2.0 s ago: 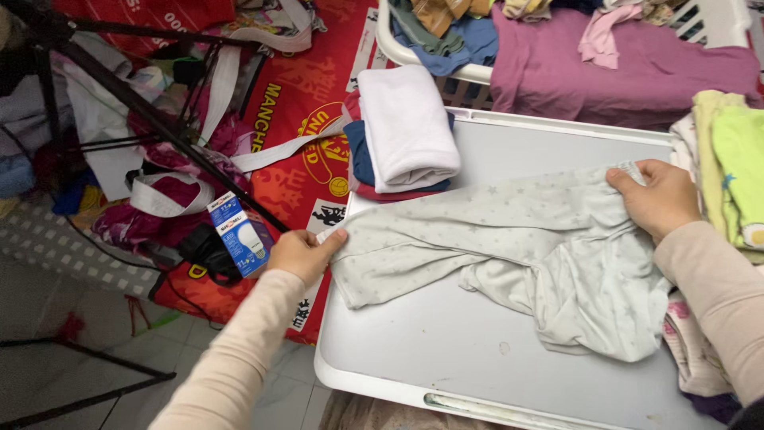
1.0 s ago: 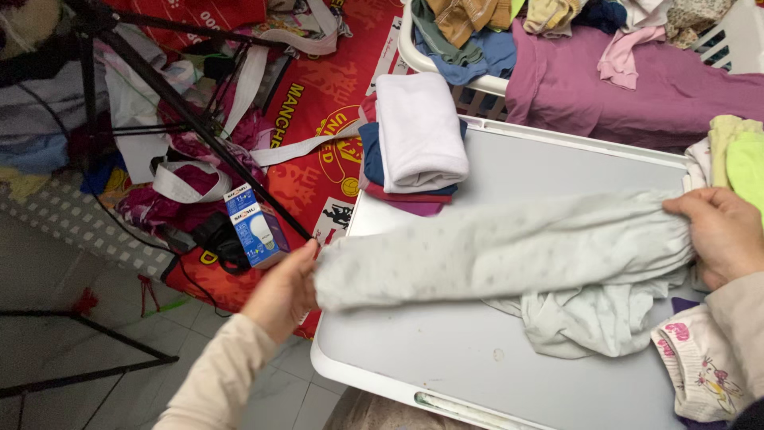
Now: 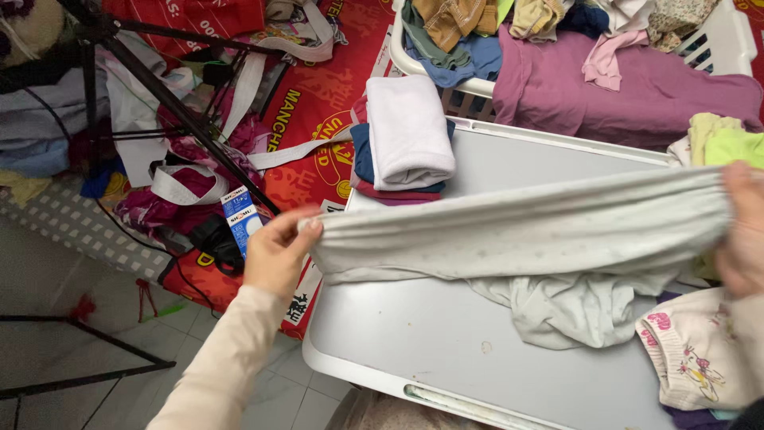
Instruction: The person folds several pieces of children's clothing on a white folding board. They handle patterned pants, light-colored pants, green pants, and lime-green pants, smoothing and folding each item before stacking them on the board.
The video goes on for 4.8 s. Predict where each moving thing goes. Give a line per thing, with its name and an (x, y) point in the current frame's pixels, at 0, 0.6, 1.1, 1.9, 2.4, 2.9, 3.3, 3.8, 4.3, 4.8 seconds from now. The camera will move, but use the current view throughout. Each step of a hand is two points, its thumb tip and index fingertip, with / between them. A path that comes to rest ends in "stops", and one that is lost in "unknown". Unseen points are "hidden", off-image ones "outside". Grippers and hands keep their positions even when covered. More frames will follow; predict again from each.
pale star-patterned pants: (525, 233) (522, 242) (514, 235) (508, 235) (501, 253) (496, 258) (509, 253) (502, 223) stops
left hand: (315, 225)/(315, 215) (341, 193)/(343, 196) (342, 216)/(329, 228) (325, 283)/(324, 287) (306, 264)/(305, 269) (453, 265)/(436, 222) (440, 248)/(418, 208) (610, 212)/(626, 189) (619, 231)/(629, 190) (603, 235)/(628, 190)
right hand: (714, 169)/(700, 171) (644, 186)/(638, 187) (633, 170)/(651, 166) (569, 279)/(566, 269) (570, 261)/(574, 258) (510, 234)/(512, 190) (599, 197)/(623, 167) (618, 222)/(638, 209) (645, 243)/(633, 241) (628, 285)/(610, 282)

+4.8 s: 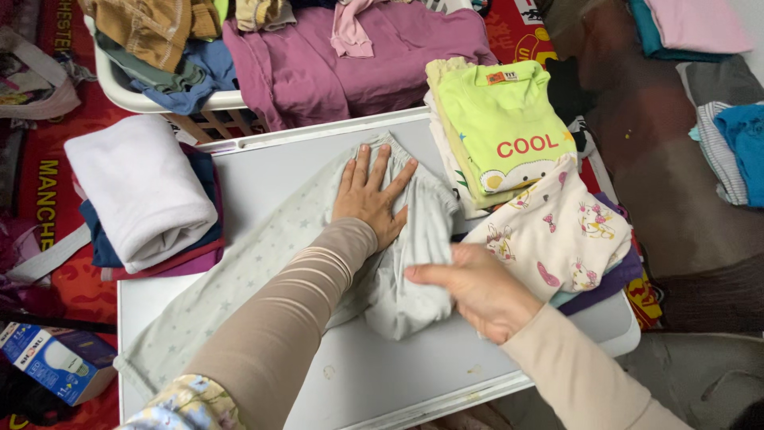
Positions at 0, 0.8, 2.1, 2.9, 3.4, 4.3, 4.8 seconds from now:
pale star-patterned pants: (304, 239) (385, 273) (321, 283) (325, 289) (323, 285) (320, 248) (304, 249)
left hand: (409, 210)/(413, 160) (414, 220)/(410, 164) (300, 262)/(301, 263) (233, 391)/(234, 381) (234, 405)/(213, 396) (117, 341)/(136, 337) (157, 346)/(162, 369)
right hand: (417, 266)/(408, 265) outside/(415, 396) (355, 281)/(352, 245) (434, 175)/(422, 176) (423, 159)/(412, 158) (407, 126)/(403, 122) (391, 143)/(387, 142)

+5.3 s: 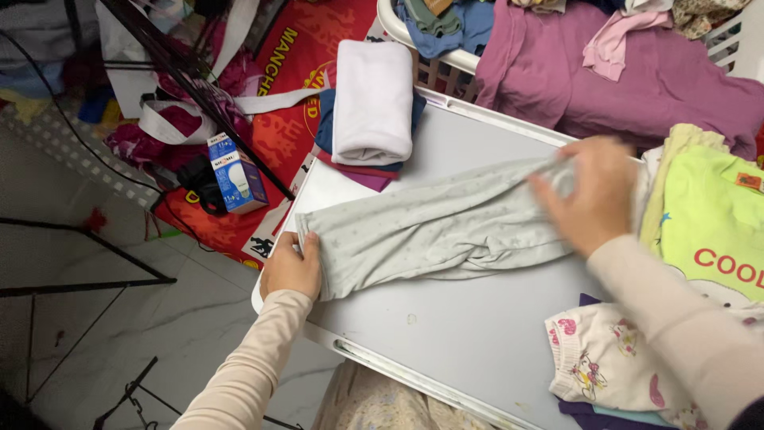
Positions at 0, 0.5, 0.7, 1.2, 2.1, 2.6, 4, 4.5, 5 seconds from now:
pale star-patterned pants: (442, 227) (454, 222) (448, 224) (444, 233) (447, 230) (443, 214) (441, 218) (492, 212) (512, 221)
left hand: (311, 235)/(302, 247) (312, 217)/(302, 228) (303, 213)/(292, 219) (325, 210)/(314, 197) (330, 210)/(323, 191) (443, 260)/(447, 201) (321, 228)/(307, 220) (394, 194)/(398, 174) (460, 199)/(465, 190)
right hand: (526, 190)/(557, 171) (490, 263)/(487, 258) (497, 288)/(494, 282) (551, 192)/(546, 160) (571, 176)/(576, 161) (471, 204)/(469, 175) (419, 260)/(421, 212) (410, 244)/(420, 197) (532, 190)/(531, 187)

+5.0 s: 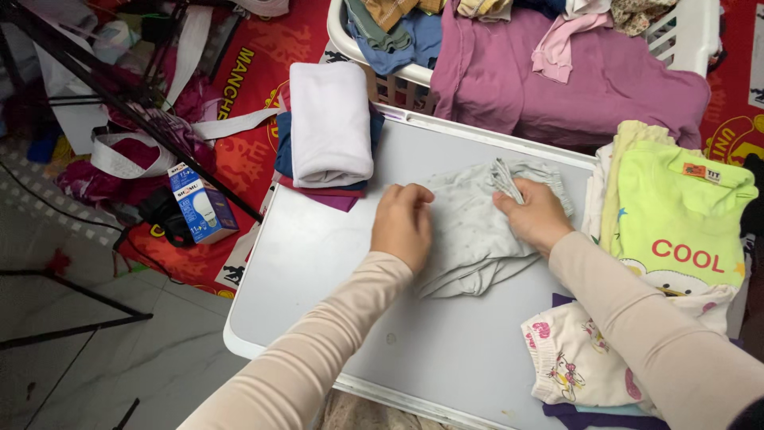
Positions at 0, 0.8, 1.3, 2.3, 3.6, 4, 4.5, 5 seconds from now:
pale star-patterned pants: (477, 227) (492, 217) (488, 213) (632, 277) (640, 349) (625, 341) (610, 332) (610, 332)
left hand: (424, 210)/(428, 201) (484, 254)/(475, 198) (485, 258)/(486, 207) (547, 247)/(518, 221) (640, 401)/(655, 335) (631, 413)/(612, 310) (528, 256)/(529, 220) (503, 177)/(500, 172)
right hand: (495, 193)/(494, 190) (516, 191)/(561, 158) (521, 185)/(549, 176) (739, 265)/(741, 250) (661, 362)/(698, 320) (732, 329)/(741, 300) outside (585, 183)/(580, 182)

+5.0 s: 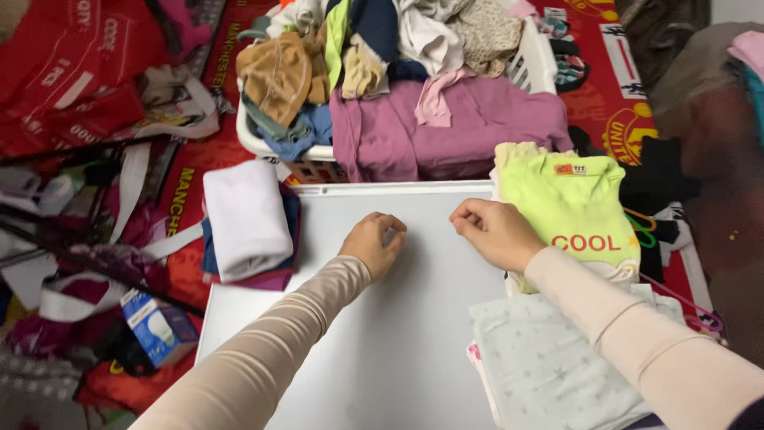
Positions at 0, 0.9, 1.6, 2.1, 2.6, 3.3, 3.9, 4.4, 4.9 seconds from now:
dark green pants: (275, 128) (275, 128) (275, 128) (275, 128) (269, 101) (321, 62) (353, 250) (331, 364) (337, 356)
brown and white garment: (281, 74) (286, 68) (286, 75) (372, 106) (401, 81) (396, 138) stops
left hand: (399, 233)/(398, 228) (368, 102)/(360, 99) (274, 100)/(273, 95) (375, 175)/(390, 192) (273, 133)/(234, 95) outside (316, 179)/(304, 181) (320, 359)/(334, 327) (277, 287)/(291, 272)
right hand: (458, 221)/(458, 220) (435, 178)/(451, 145) (423, 175)/(444, 141) (392, 141)/(388, 144) (452, 113)/(450, 99) (383, 158)/(391, 79) (373, 238)/(390, 221) (343, 332)/(344, 337) (361, 309)/(353, 323)

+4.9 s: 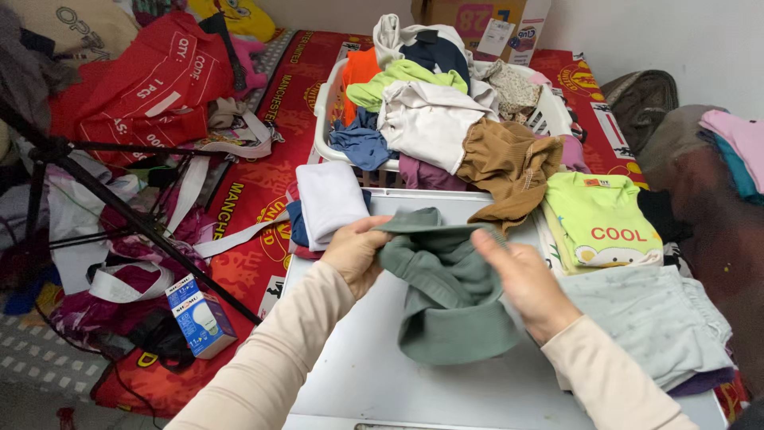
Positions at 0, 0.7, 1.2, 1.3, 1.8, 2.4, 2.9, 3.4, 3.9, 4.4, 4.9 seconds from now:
dark green pants: (448, 287) (452, 284) (457, 284) (460, 291) (452, 274) (474, 272) (499, 265) (517, 264) (502, 264) (495, 267) (483, 268)
left hand: (395, 231)/(400, 226) (411, 249)/(408, 232) (432, 258)/(415, 246) (434, 276)/(418, 257) (447, 264)/(441, 258) (468, 248)/(465, 245) (468, 233)/(471, 233) (459, 238)/(458, 229) (451, 249)/(447, 238) (472, 262)/(466, 254) (449, 249)/(450, 238)
right hand: (481, 238)/(460, 261) (477, 247)/(471, 239) (459, 255)/(470, 253) (468, 245)/(484, 247) (466, 262)/(470, 251) (483, 250)/(482, 236) (484, 252)/(481, 232) (493, 253)/(483, 236) (487, 257)/(475, 242) (487, 248)/(481, 229) (475, 233)/(458, 238)

